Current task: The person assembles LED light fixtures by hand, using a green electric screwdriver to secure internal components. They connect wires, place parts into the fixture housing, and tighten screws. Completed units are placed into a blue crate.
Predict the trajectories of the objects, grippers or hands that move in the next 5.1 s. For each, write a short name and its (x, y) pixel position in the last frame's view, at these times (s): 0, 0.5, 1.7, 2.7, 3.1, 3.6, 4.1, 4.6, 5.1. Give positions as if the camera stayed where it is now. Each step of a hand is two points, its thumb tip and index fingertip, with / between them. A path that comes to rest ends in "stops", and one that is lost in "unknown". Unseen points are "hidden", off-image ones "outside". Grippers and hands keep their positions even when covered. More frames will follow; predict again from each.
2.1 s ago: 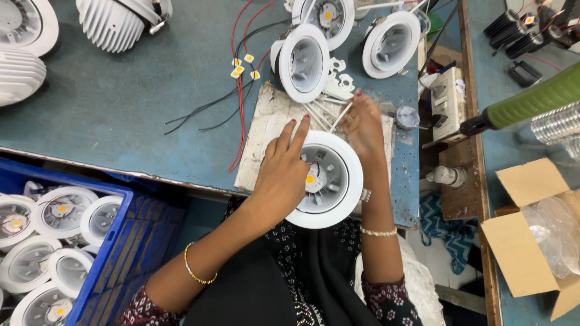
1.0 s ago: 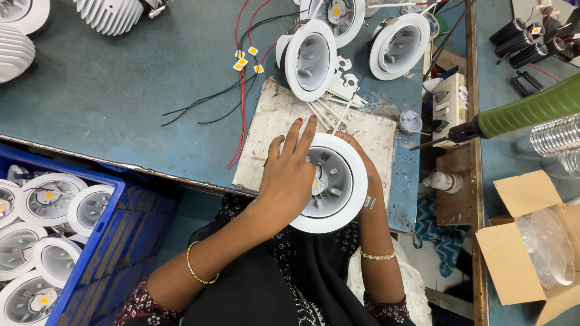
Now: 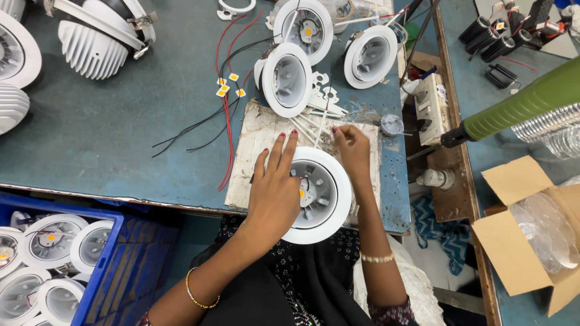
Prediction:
green electric screwdriver: (517, 101) (517, 101) (517, 101) (517, 101) (517, 101) (517, 101) (517, 101) (517, 101) (538, 180)
small screw: hidden hidden hidden hidden hidden hidden (379, 209) (332, 209) (333, 240)
left hand: (294, 188)/(295, 188) (295, 181)/(304, 172) (284, 186)/(300, 181) (281, 182)/(296, 180) (280, 182)/(294, 180) (290, 187)/(298, 174) (373, 224)/(383, 205) (332, 214)/(329, 206) (335, 249)/(336, 236)
right hand: (333, 132)/(332, 134) (329, 131)/(331, 128) (340, 142)/(337, 136) (324, 136)/(325, 125) (313, 132)/(314, 127) (334, 135)/(333, 132) (379, 213)/(369, 206) (546, 135)/(566, 112) outside/(525, 163)

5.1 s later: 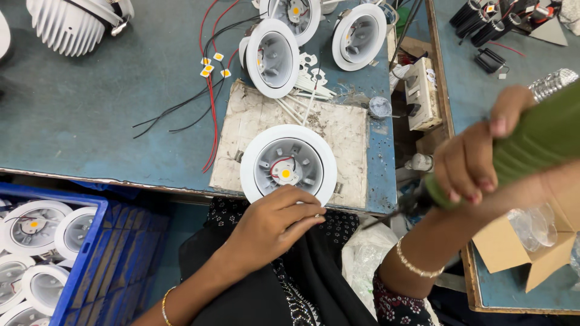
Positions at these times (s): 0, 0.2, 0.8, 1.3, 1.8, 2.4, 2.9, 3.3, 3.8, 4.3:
white downlight fixture with LED fitted: (288, 169) (288, 169) (288, 169) (288, 169) (288, 169) (298, 171) stops
green electric screwdriver: (517, 152) (494, 188) (465, 170) (464, 165) (456, 158) (390, 93) (370, 86) (372, 89) (381, 95) (390, 100)
small screw: (317, 216) (323, 206) (306, 196) (302, 197) hidden hidden hidden hidden hidden hidden
left hand: (318, 224)/(320, 211) (316, 216)/(320, 203) (307, 203)/(307, 194) (305, 202)/(302, 195) (306, 200)/(310, 191) (275, 178)/(264, 137) (277, 175)/(270, 141) stops
right hand: outside/(503, 134) outside/(516, 160) (549, 170)/(506, 142) (567, 197)/(495, 140) outside/(490, 131) (498, 147)/(387, 88) (447, 134)/(368, 84) (449, 141)/(371, 86) (440, 144)/(367, 95) (423, 156)/(363, 99)

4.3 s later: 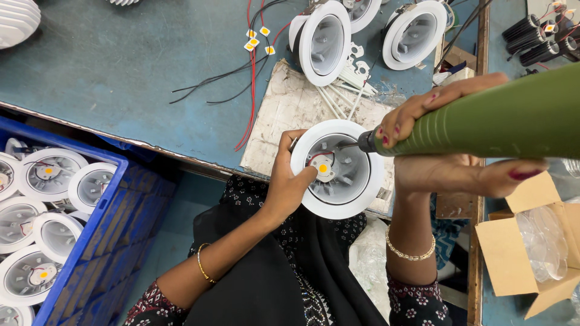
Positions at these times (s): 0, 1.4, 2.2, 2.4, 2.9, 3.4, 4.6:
white downlight fixture with LED fitted: (337, 169) (340, 166) (336, 159) (331, 161) (267, 112) outside (42, 252)
green electric screwdriver: (489, 122) (482, 99) (550, 136) (542, 173) stops
left hand: (313, 170)/(311, 136) (321, 167)/(313, 138) (313, 164)/(301, 147) (305, 161)/(301, 142) (228, 130)/(228, 122) outside (26, 268)/outside
right hand: (515, 189)/(437, 111) (525, 156)/(436, 97) outside/(543, 135) outside (332, 153)/(341, 138) (345, 149)/(342, 143) (352, 149)/(348, 142)

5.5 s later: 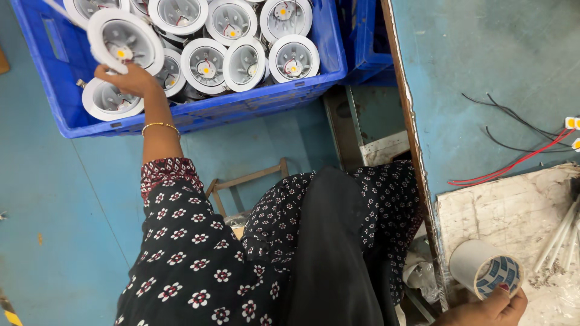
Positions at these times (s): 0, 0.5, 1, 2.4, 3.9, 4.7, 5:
white downlight fixture with LED fitted: (125, 43) (133, 36) (144, 30) hidden hidden hidden (186, 84)
roll of tape: (487, 270) (487, 273) (476, 277) (451, 243) hidden hidden hidden
white finned downlight housing: hidden hidden hidden outside (555, 319) outside outside
left hand: (120, 55)/(94, 58) (132, 45)/(105, 46) (140, 33)/(106, 25) outside (514, 251)/(551, 253) (566, 129)/(572, 107) unknown
right hand: (506, 289)/(513, 273) (507, 288)/(512, 276) (490, 296)/(491, 284) (473, 264)/(473, 257) (478, 299)/(489, 296) (478, 291)/(487, 289) (485, 298)/(492, 301)

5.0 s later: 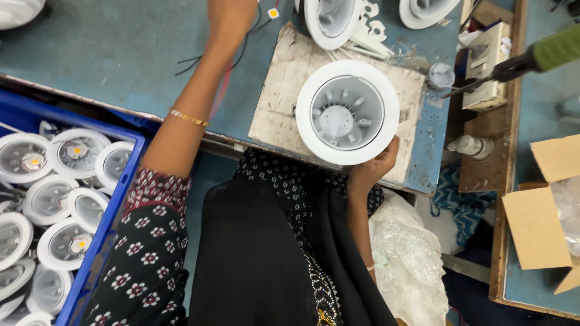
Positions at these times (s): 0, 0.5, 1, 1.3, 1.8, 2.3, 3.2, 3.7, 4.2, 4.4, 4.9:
LED chip with red and black wires: hidden outside (343, 205) (360, 206) (392, 190) (384, 180) (384, 179) (385, 178) (388, 178) (386, 174) (386, 166)
small paste applicator stick: hidden hidden hidden hidden hidden (456, 88) hidden hidden (447, 92) (457, 90) (459, 120)
right hand: (370, 134)/(376, 129) (365, 153)/(365, 151) (362, 239)/(401, 212) (359, 207)/(358, 207) (448, 122)/(462, 109) (448, 92)/(451, 88) (444, 90)/(443, 86) (458, 85)/(456, 81) (453, 92)/(451, 92) (461, 94)/(462, 94) (460, 128)/(455, 125)

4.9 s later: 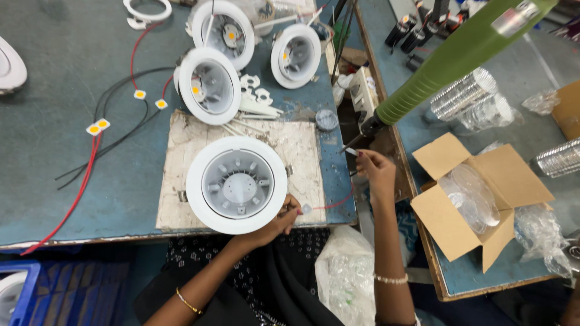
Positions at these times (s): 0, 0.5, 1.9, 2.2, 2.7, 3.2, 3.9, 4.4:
LED chip with red and black wires: (305, 209) (307, 205) (308, 205) (309, 207) (309, 206) (309, 203) (310, 255) (236, 189)
small paste applicator stick: (352, 151) (318, 208) (310, 212) (313, 213) (350, 151) (339, 143) (323, 130) (323, 130)
left hand: (300, 211)/(299, 214) (299, 209)/(300, 210) (298, 208)/(301, 211) (298, 209)/(301, 212) (299, 207)/(302, 211) (299, 205)/(301, 208) (289, 263)/(289, 258) (212, 197)/(206, 192)
right hand: (360, 154)/(357, 152) (328, 223)/(328, 216) (316, 230)/(317, 224) (323, 231)/(322, 226) (362, 163)/(362, 158) (351, 131)/(346, 116) (329, 254)/(312, 240) (270, 205)/(238, 190)

